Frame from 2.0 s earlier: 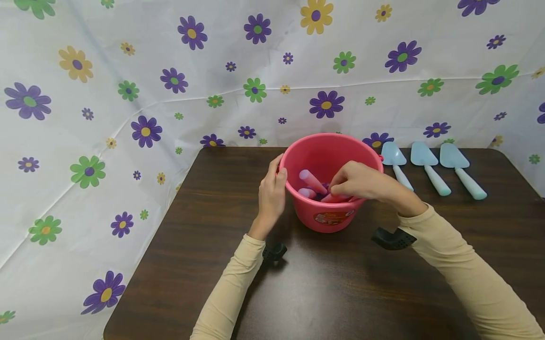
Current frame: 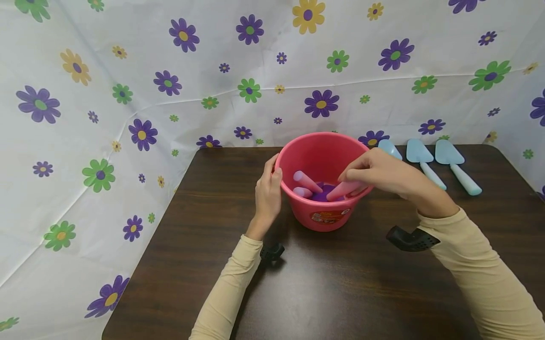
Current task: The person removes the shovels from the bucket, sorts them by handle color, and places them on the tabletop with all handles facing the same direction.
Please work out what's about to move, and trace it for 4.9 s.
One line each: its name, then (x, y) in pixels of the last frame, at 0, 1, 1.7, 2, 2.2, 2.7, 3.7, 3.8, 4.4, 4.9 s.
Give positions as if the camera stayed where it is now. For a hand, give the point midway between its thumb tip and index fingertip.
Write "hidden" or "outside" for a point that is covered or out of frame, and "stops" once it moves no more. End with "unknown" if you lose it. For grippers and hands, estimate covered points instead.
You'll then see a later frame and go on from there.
purple shovel with pink handle: (330, 196) (337, 189) (343, 184) (346, 182) (347, 179) (351, 176) (357, 161) (357, 158) (361, 144) (365, 133)
right hand: (342, 181) (358, 166) (370, 158) (373, 155) (376, 153) (380, 150) (390, 142) (391, 141) (399, 136) (398, 136)

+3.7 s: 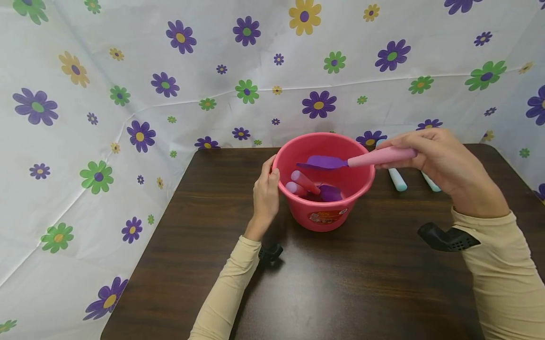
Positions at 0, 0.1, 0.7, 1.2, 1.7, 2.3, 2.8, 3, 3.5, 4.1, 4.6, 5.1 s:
purple shovel with pink handle: (353, 161) (354, 159) (358, 145) (361, 134) (360, 130) (376, 125) (374, 130) (373, 131) (375, 131) (377, 132) (378, 132) (381, 136)
right hand: (387, 143) (387, 142) (395, 137) (394, 136) (395, 129) (392, 140) (389, 144) (390, 146) (390, 147) (392, 147) (393, 146) (397, 147)

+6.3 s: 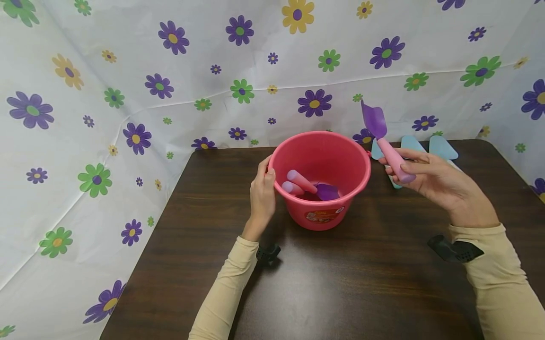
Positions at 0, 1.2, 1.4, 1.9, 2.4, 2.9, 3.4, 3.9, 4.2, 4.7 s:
purple shovel with pink handle: (382, 144) (395, 155) (397, 158) (403, 162) (405, 165) (410, 165) (413, 167) (413, 170) (415, 174) (417, 177)
right hand: (399, 155) (410, 167) (413, 169) (419, 173) (421, 175) (424, 176) (429, 174) (429, 178) (429, 181) (433, 186)

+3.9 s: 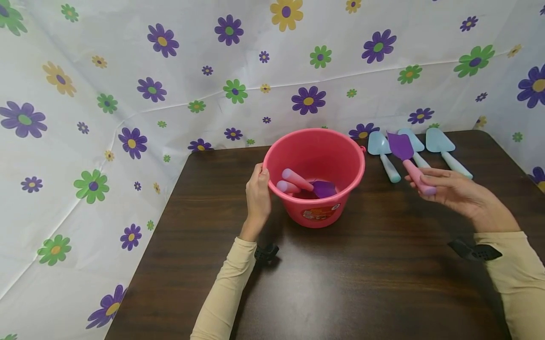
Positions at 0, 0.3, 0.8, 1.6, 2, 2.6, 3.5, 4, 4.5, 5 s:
purple shovel with pink handle: (408, 164) (409, 168) (412, 171) (416, 177) (417, 182) (422, 188) (427, 199) (425, 202) (422, 206) (423, 207)
right hand: (424, 172) (424, 175) (428, 180) (430, 185) (429, 189) (440, 195) (446, 205) unknown

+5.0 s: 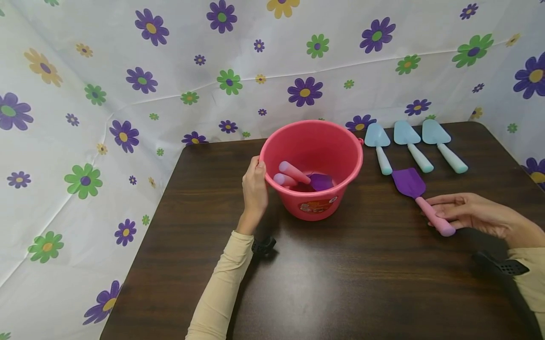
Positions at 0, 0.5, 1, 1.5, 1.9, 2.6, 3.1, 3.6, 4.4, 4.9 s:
purple shovel with pink handle: (420, 200) (419, 202) (409, 204) stops
right hand: (441, 204) (432, 205) (431, 202) (433, 184) (427, 171) (413, 153) (401, 139) (373, 133) (325, 144) (303, 161)

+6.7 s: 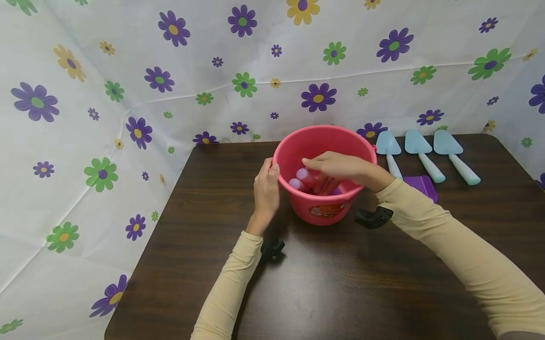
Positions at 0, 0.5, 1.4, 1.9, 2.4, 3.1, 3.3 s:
purple shovel with pink handle: (317, 185) (328, 182) (317, 193) stops
purple shovel with pink handle: (304, 188) (304, 188) (304, 188) (304, 188) (306, 188) (324, 180) (331, 178)
right hand: (305, 172) (314, 171) (312, 195) (314, 195) (311, 198) (319, 184) (327, 178)

